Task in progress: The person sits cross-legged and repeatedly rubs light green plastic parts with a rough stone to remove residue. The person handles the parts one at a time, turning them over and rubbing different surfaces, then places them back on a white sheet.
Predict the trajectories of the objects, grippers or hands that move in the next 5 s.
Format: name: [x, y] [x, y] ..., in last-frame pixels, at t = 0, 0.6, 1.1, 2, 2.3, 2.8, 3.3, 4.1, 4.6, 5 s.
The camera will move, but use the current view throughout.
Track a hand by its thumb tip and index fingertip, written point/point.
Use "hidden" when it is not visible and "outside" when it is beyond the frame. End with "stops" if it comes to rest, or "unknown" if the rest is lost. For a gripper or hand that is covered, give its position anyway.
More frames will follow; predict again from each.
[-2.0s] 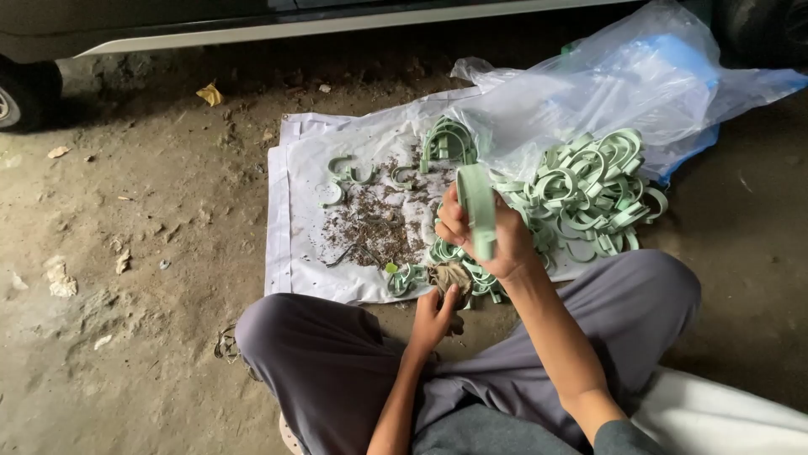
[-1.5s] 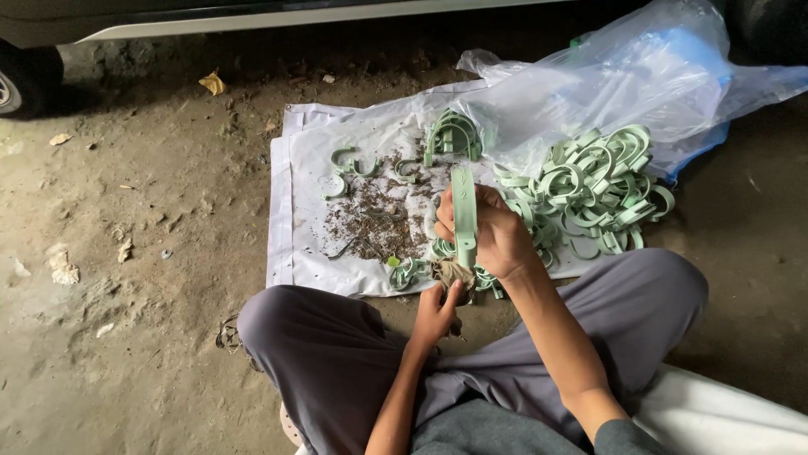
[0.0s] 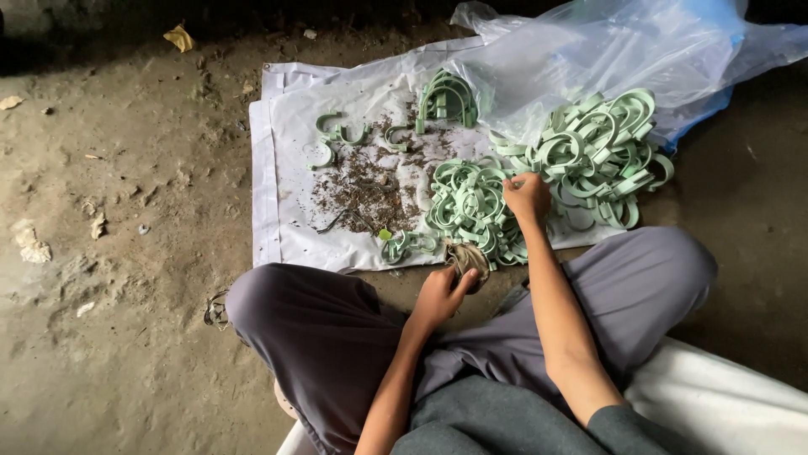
light green curved plastic clamp: [327, 157] [327, 157] [327, 157] [327, 157] [355, 167] [430, 195] [404, 206] [320, 240] [335, 169] [457, 237]
dirty brown rag: [467, 262] [462, 249] [463, 241] [526, 305] [525, 309] [468, 232] [462, 238] [436, 268] [433, 255] [443, 251]
left hand: [474, 273]/[454, 293] [470, 265]/[454, 283] [389, 263]/[402, 255] [290, 185]/[291, 182] [306, 176]/[315, 160] [423, 207]/[426, 203] [398, 241]/[416, 227] [365, 261]/[339, 292] [384, 228]/[333, 213] [440, 239]/[421, 260]
right hand: [506, 183]/[512, 183] [475, 221]/[473, 222] [463, 223]/[461, 209] [528, 297]/[525, 289] [525, 294]/[523, 288] [477, 221]/[481, 205] [491, 230]/[466, 191] [495, 248]/[511, 262] [501, 286]/[504, 293] [458, 228]/[473, 226]

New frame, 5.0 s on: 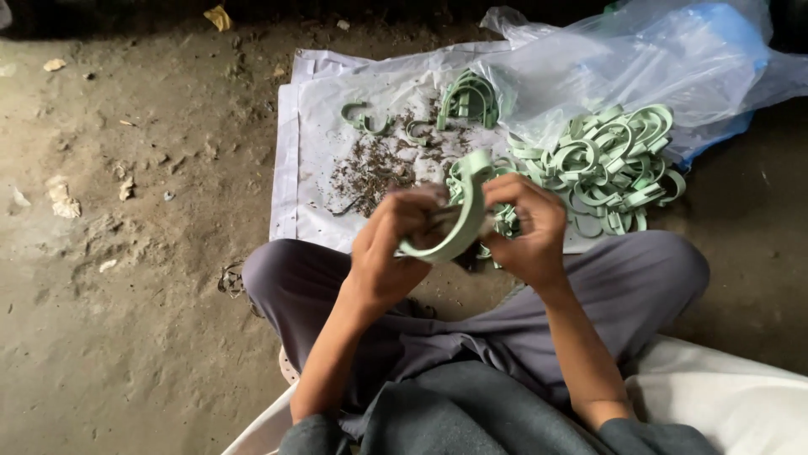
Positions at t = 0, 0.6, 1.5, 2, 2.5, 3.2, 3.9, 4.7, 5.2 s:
light green curved plastic clamp: [467, 215] [400, 201] [423, 223] [431, 226] [424, 216] [433, 219] [432, 228] [437, 201] [430, 199]
dirty brown rag: [452, 231] [485, 270] [462, 279] [449, 270] [442, 268] [454, 262] [453, 249] [455, 240] [450, 239]
left hand: [451, 217]/[432, 233] [392, 239]/[409, 222] [425, 253]/[425, 237] [435, 259]/[430, 236] [434, 257]/[426, 239] [442, 259]/[436, 243] [438, 252]/[436, 247] [434, 237]/[437, 227] [441, 233]/[435, 227]
right hand: [468, 214]/[482, 213] [518, 244]/[493, 203] [452, 247]/[464, 229] [434, 261]/[434, 232] [437, 238]/[436, 234] [449, 225]/[436, 229] [441, 225]/[434, 222] [451, 214]/[444, 210] [451, 210]/[448, 210]

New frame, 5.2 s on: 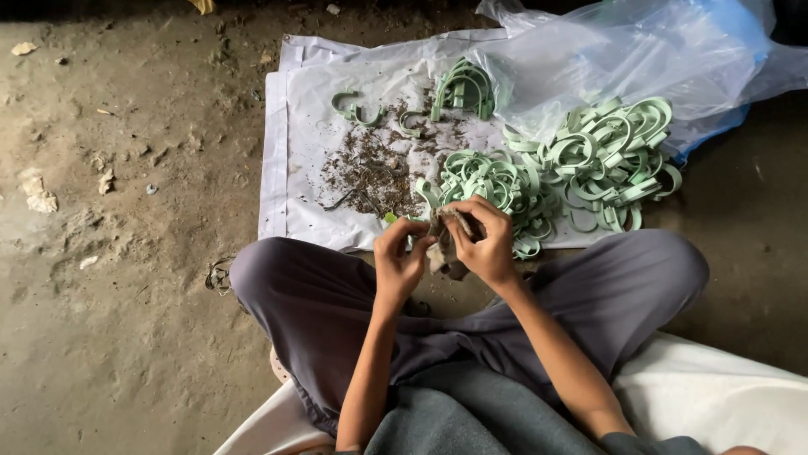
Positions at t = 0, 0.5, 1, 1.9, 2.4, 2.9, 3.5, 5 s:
light green curved plastic clamp: [428, 200] [424, 202] [429, 204] [428, 230] [427, 230] [424, 238] [423, 249] [438, 234]
dirty brown rag: [448, 240] [442, 244] [447, 249] [454, 251] [464, 249] [478, 243] [463, 244] [465, 230]
left hand: [438, 234]/[432, 228] [427, 235]/[425, 232] [428, 236]/[426, 235] [417, 247]/[417, 247] [416, 256]/[425, 241] [405, 249]/[421, 260] [421, 269]/[433, 261] [418, 268]/[444, 265]
right hand: [449, 211]/[446, 211] [441, 212]/[438, 212] [449, 217]/[449, 213] [450, 230]/[441, 231] [461, 214]/[458, 204] [482, 212]/[476, 209] [460, 213]/[448, 213] [455, 205]/[456, 206]

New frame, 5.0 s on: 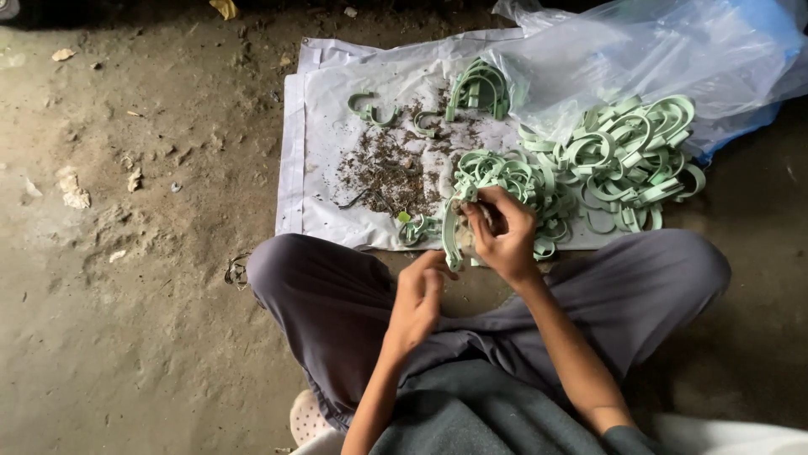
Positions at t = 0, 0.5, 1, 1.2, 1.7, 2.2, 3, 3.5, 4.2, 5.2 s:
light green curved plastic clamp: [449, 231] [439, 216] [445, 229] [450, 228] [460, 239] [459, 236] [458, 230] [448, 239] [450, 227] [448, 227]
dirty brown rag: [477, 227] [476, 250] [465, 285] [467, 282] [482, 285] [483, 272] [490, 229] [474, 267] [479, 245] [490, 252]
left hand: [429, 264]/[456, 262] [436, 247]/[449, 258] [443, 258]/[445, 272] [451, 257]/[450, 272] [466, 262]/[467, 274] [461, 253]/[465, 275] [452, 249]/[454, 246] [433, 259]/[445, 261] [429, 252]/[437, 254] [423, 254]/[419, 253]
right hand: [467, 203]/[468, 203] [475, 213]/[476, 209] [453, 251]/[445, 247] [460, 255]/[444, 253] [471, 231]/[463, 241] [477, 224]/[462, 221] [462, 246]/[453, 232] [463, 238]/[457, 233] [480, 224]/[460, 222] [494, 214]/[475, 202]

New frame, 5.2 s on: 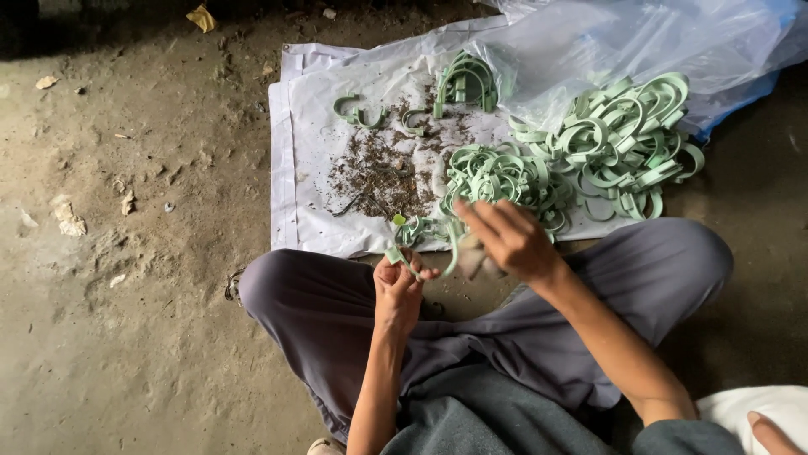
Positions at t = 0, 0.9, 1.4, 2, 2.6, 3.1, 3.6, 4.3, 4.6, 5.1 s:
light green curved plastic clamp: [436, 231] [454, 216] [440, 217] [437, 220] [460, 227] [462, 225] [452, 229] [446, 221] [439, 228] [441, 221]
dirty brown rag: [477, 257] [465, 276] [468, 249] [468, 257] [477, 255] [469, 269] [468, 275] [462, 254] [466, 264] [459, 252]
left hand: [411, 262]/[408, 260] [455, 253]/[452, 244] [444, 240]/[449, 236] [440, 244]/[443, 245] [450, 256]/[455, 248] [455, 253]/[450, 237] [454, 252]/[450, 244] [445, 237]/[447, 237] stops
right hand: [478, 217]/[458, 206] [448, 234]/[461, 250] [449, 234]/[444, 224] [450, 240]/[439, 242] [463, 229]/[459, 197] [457, 222]/[456, 238] [450, 232]/[448, 245] [449, 220]/[441, 216] [443, 228]/[435, 226] [444, 214]/[436, 211]

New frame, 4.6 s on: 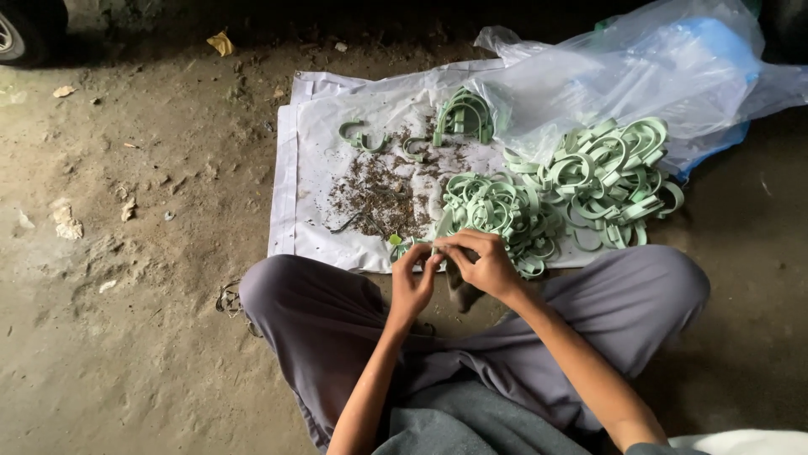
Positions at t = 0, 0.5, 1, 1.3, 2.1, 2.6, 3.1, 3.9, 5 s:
light green curved plastic clamp: [438, 245] [441, 239] [429, 204] [423, 194] [426, 213] [427, 222] [428, 227] [427, 243] [420, 233]
dirty brown rag: [462, 281] [456, 269] [450, 239] [442, 236] [450, 261] [445, 267] [452, 260] [450, 281] [442, 270]
left hand: [441, 253]/[442, 253] [443, 252]/[443, 252] [432, 219]/[433, 223] [412, 215]/[422, 218] [419, 235]/[427, 243] [423, 240]/[430, 246] [424, 245]/[431, 251] [424, 265]/[431, 271] [416, 252]/[425, 260]
right hand: [442, 246]/[434, 244] [443, 232]/[437, 229] [434, 203]/[426, 195] [422, 208]/[418, 207] [427, 226]/[421, 227] [431, 218]/[423, 219] [431, 223]/[423, 222] [428, 244]/[420, 243] [422, 234]/[410, 233]

